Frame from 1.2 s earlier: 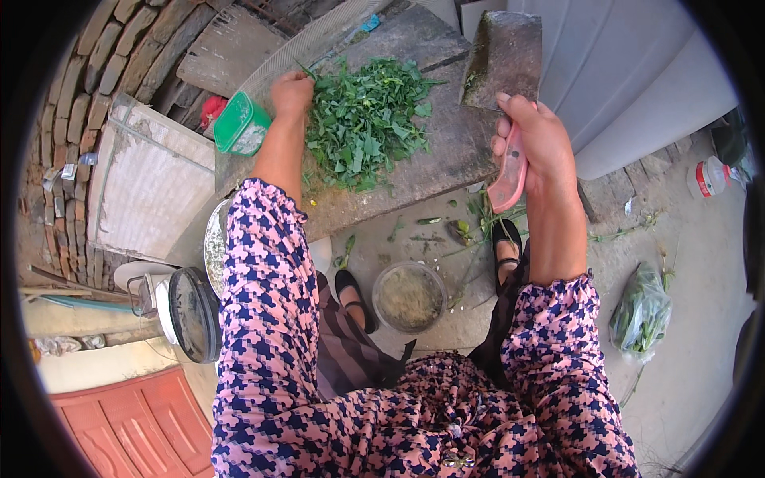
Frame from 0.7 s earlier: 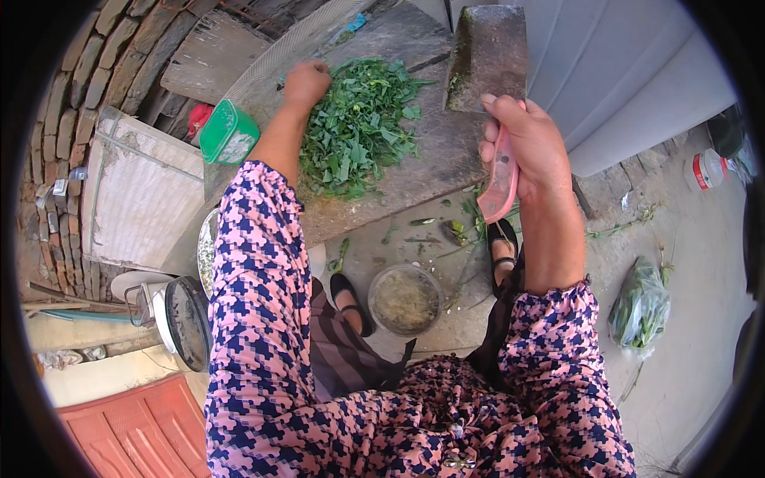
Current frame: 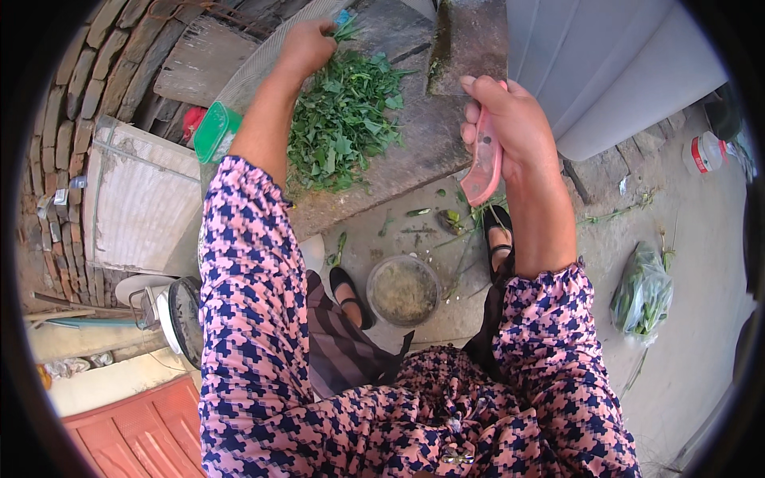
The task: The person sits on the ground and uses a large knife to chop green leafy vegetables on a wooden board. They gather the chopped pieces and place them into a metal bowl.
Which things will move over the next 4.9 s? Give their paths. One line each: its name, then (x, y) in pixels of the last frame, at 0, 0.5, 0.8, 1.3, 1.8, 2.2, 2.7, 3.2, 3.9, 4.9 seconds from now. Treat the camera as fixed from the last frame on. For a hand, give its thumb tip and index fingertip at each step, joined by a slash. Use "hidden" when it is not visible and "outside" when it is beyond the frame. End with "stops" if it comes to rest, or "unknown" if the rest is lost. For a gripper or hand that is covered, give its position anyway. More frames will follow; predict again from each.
cleaver with pink handle: (478, 81) (480, 80) (481, 79) (468, 82) (456, 85) (453, 86) (453, 89) (446, 91) stops
pile of chopped leafy greens: (342, 117) (348, 124) (348, 102) (356, 111) (354, 111) (351, 113) (344, 116) (346, 114) (347, 108) (353, 114)
left hand: (330, 40)/(333, 25) (393, 86)/(407, 78) (399, 140)/(408, 120) (317, 105)/(322, 89) (329, 127)/(327, 115) (335, 106)/(319, 80) (294, 130)/(292, 114) (315, 167)/(323, 147) (350, 170)/(376, 149) (331, 91)/(332, 71)
right hand: (466, 79)/(471, 93) (470, 76)/(466, 82) (475, 75)/(475, 83) (458, 82)/(465, 92) (446, 87)/(450, 97) (440, 86)/(446, 96) (439, 87)/(445, 99) (434, 89)/(438, 99) (434, 91)/(436, 100) (427, 93)/(433, 102)

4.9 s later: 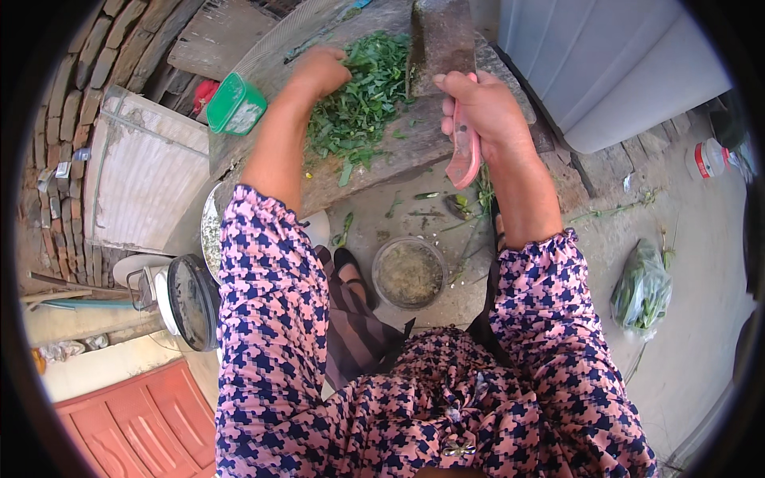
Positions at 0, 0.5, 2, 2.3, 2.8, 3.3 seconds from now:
cleaver with pink handle: (451, 78) (453, 78) (395, 106) (388, 110) stops
pile of chopped leafy greens: (361, 98) (356, 97) (357, 99) (353, 101) (348, 106) (345, 111)
left hand: (341, 74)/(342, 55) (321, 69)/(318, 49) (310, 165)/(308, 139) (301, 152)/(294, 136) (303, 163)/(297, 140) (310, 159)/(309, 142)
right hand: (438, 77)/(442, 86) (440, 77)/(444, 88) (388, 113)/(403, 117) (384, 116)/(401, 124) (382, 118)/(403, 127) (381, 122)/(397, 127)

